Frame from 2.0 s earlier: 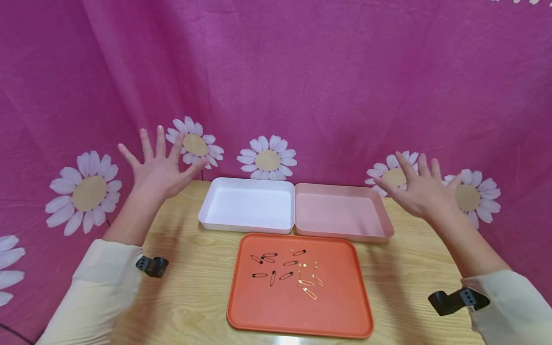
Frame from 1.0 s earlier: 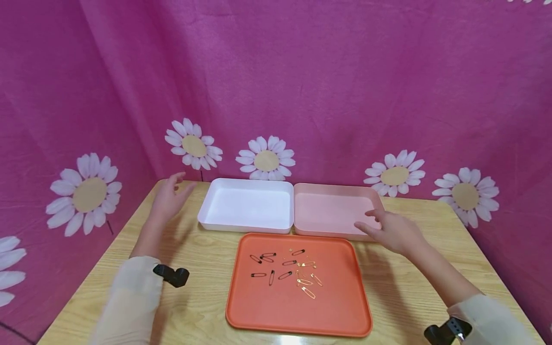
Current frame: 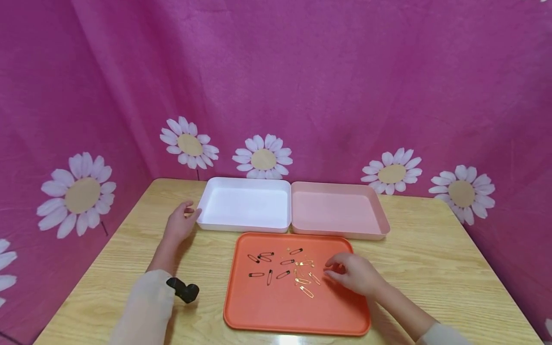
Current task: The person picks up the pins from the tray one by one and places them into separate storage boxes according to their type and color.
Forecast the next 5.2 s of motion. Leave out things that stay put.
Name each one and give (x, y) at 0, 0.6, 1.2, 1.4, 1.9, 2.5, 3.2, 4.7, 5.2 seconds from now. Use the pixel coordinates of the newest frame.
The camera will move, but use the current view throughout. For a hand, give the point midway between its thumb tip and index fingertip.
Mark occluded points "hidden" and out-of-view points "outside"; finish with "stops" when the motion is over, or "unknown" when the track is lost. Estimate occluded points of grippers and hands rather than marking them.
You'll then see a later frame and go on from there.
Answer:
gold safety pin: (314, 279) (314, 279) (314, 276) (315, 269) (315, 241) (299, 228) (286, 218) (272, 211) (269, 210)
right hand: (326, 267) (320, 277) (322, 270) (324, 262) (323, 240) (309, 229) (295, 218) (281, 212) (278, 212)

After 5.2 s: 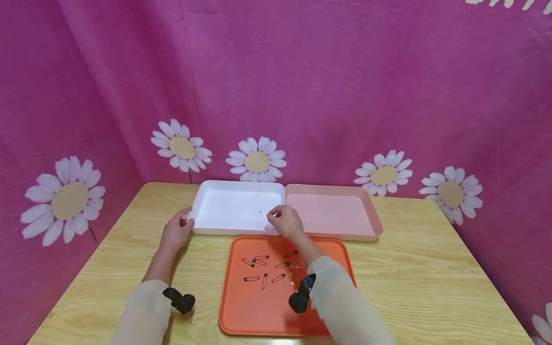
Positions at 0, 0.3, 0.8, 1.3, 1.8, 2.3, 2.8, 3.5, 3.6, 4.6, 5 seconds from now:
gold safety pin: (302, 294) (302, 294) (302, 294) (302, 294) (302, 294) (302, 294) (302, 294) (301, 296) (302, 296) (300, 284) (301, 274)
right hand: (272, 214) (272, 213) (279, 213) (289, 219) (295, 232) (301, 257) (311, 288) (309, 294) (309, 294) (309, 286) (311, 275)

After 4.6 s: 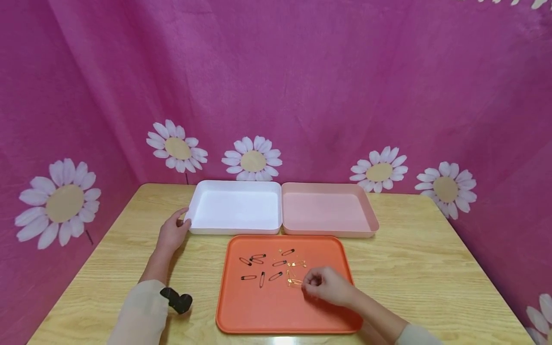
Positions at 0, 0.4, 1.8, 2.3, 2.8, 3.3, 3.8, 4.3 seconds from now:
gold safety pin: (298, 282) (298, 272) (275, 221) (273, 214) (268, 207) (260, 209) (256, 223) (256, 223)
right hand: (306, 284) (308, 272) (284, 223) (281, 217) (275, 211) (267, 207) (270, 207) (276, 211)

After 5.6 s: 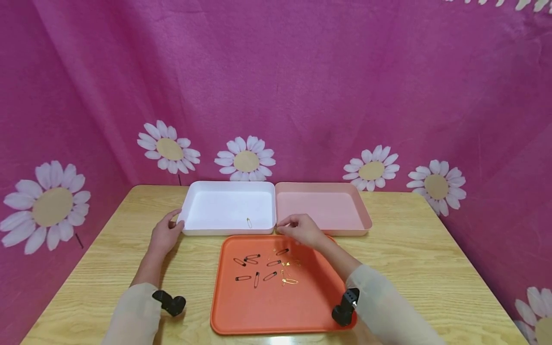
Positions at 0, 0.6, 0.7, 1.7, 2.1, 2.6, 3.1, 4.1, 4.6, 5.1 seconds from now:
gold safety pin: (290, 281) (290, 281) (290, 281) (290, 281) (289, 281) (289, 282) (292, 280) (297, 267) (295, 258) (289, 245)
right hand: (281, 227) (286, 245) (287, 247) (297, 280) (297, 278) (298, 278) (301, 278) (308, 267) (303, 259) (297, 246)

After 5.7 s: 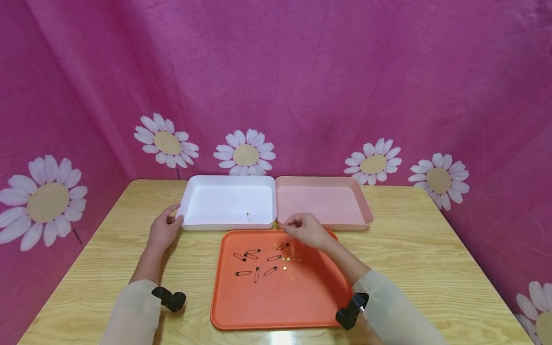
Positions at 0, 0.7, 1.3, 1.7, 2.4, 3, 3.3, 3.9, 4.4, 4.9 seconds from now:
gold safety pin: (278, 223) (268, 216) (265, 210) (264, 207) (261, 205) (257, 207) (257, 209) (257, 222) stops
right hand: (286, 227) (278, 217) (274, 213) (274, 211) (270, 208) (266, 209) (266, 209) (267, 210) (270, 213) (274, 220)

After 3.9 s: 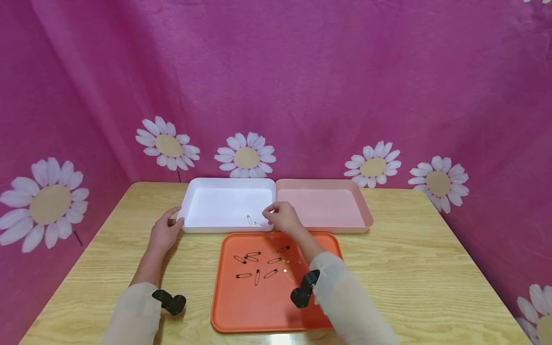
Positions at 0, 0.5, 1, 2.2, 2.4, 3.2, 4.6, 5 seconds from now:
gold safety pin: (292, 262) (292, 262) (292, 262) (292, 262) (292, 262) (293, 261) (290, 257) (289, 251)
right hand: (268, 212) (271, 215) (274, 222) (296, 243) (300, 248) (299, 257) (297, 254) (295, 249)

